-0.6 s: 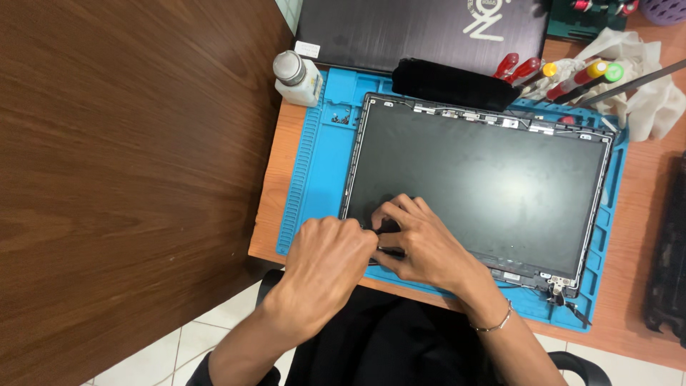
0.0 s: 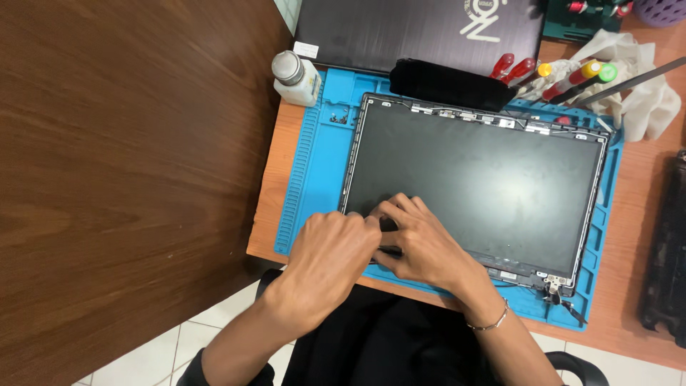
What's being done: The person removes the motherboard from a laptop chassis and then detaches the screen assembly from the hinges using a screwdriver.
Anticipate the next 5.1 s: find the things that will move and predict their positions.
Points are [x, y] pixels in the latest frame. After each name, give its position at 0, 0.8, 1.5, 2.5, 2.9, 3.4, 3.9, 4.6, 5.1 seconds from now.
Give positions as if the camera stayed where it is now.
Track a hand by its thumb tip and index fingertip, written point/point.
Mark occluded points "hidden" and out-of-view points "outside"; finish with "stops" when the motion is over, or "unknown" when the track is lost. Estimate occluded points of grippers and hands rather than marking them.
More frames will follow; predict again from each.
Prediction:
left hand: [350, 246]/[355, 234] [349, 246]/[349, 246] [343, 244]/[344, 245] [343, 242]/[348, 232] [342, 240]/[342, 237] [340, 240]/[341, 233] [335, 249]/[344, 234] [337, 241]/[337, 238] [319, 245]/[325, 238]

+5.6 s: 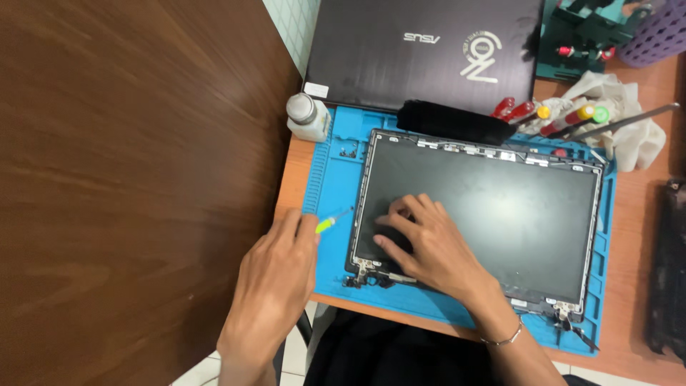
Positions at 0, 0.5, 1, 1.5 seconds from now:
small screwdriver with lime-green handle: [325, 225] [319, 179] [317, 177] [312, 203]
left hand: [315, 239]/[312, 235] [305, 202]/[307, 177] [306, 197]/[305, 181] [304, 218]/[300, 211]
right hand: [379, 243]/[381, 224] [359, 183]/[350, 149] [349, 177]/[344, 153] [365, 198]/[356, 163]

